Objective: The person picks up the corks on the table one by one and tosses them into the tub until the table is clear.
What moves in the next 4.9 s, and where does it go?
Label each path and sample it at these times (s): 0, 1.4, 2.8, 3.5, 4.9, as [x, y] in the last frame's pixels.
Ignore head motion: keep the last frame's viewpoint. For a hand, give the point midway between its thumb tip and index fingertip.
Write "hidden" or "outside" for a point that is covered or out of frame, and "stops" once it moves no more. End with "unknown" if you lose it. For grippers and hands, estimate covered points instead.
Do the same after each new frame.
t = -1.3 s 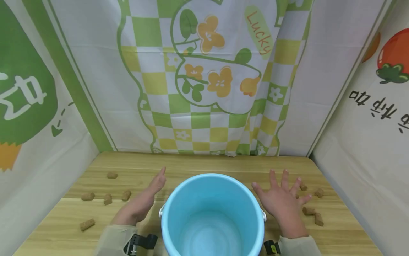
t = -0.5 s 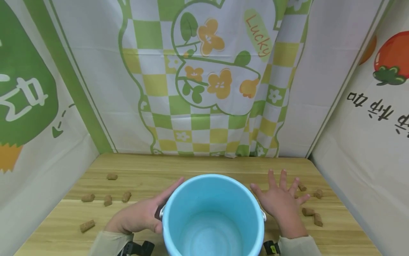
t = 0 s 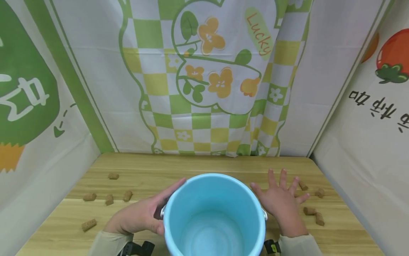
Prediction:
right hand: [254, 175] [261, 171] [265, 173] [273, 168] [326, 184]

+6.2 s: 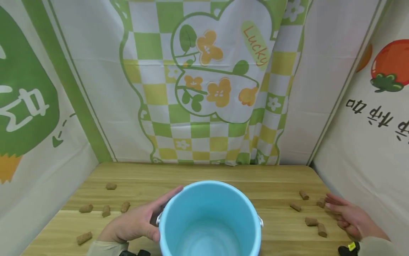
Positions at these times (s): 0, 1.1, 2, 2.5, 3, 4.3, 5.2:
small brown cork: [321, 203] [321, 203] [321, 202] [321, 202] [324, 201] [329, 197] [328, 198]
right hand: [313, 197] [311, 198] [311, 199] [311, 196] [315, 196] [323, 193] [323, 194]

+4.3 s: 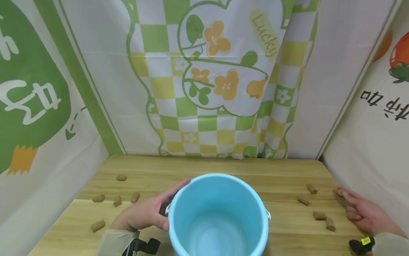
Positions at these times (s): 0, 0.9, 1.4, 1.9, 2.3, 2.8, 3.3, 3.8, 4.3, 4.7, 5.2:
small brown cork: [338, 192] [337, 193] [338, 193] [340, 185] [331, 175] [316, 167] [309, 166] [297, 167] [285, 174] [277, 179] [269, 185]
right hand: [333, 188] [332, 188] [333, 188] [334, 182] [325, 171] [311, 166] [301, 163] [291, 165] [277, 170] [270, 175] [260, 181]

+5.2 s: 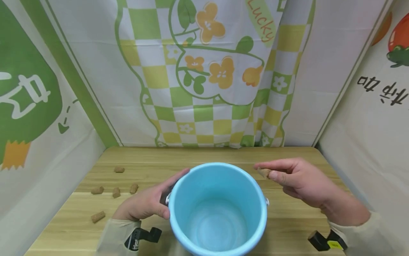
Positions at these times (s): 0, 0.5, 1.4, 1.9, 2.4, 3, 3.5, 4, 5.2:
small brown cork: [265, 173] [261, 176] [250, 196] [216, 209] stops
right hand: [256, 169] [251, 173] [245, 178] [247, 179] [258, 169] [280, 157] [293, 154] [306, 156] [309, 174]

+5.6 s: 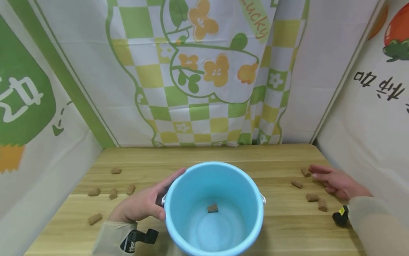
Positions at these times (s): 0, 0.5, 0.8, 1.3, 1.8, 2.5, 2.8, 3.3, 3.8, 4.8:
small brown cork: [305, 172] [305, 172] [305, 172] [305, 173] [307, 173] [310, 171] [311, 172] [315, 168] [317, 162] [300, 155]
right hand: [304, 170] [299, 170] [298, 170] [297, 170] [298, 170] [302, 167] [304, 169] [309, 165] [311, 158] [295, 152]

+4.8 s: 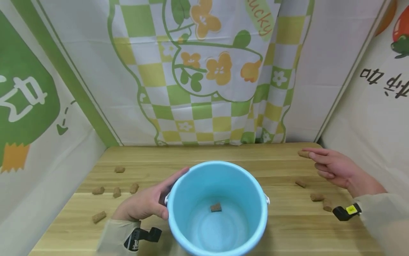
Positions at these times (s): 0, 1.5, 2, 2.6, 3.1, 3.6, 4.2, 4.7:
small brown cork: [304, 154] [279, 154] [268, 159] [258, 168] [250, 174] hidden hidden hidden
right hand: [300, 151] [272, 151] [262, 156] [252, 165] [244, 171] [245, 171] [260, 162] [281, 155]

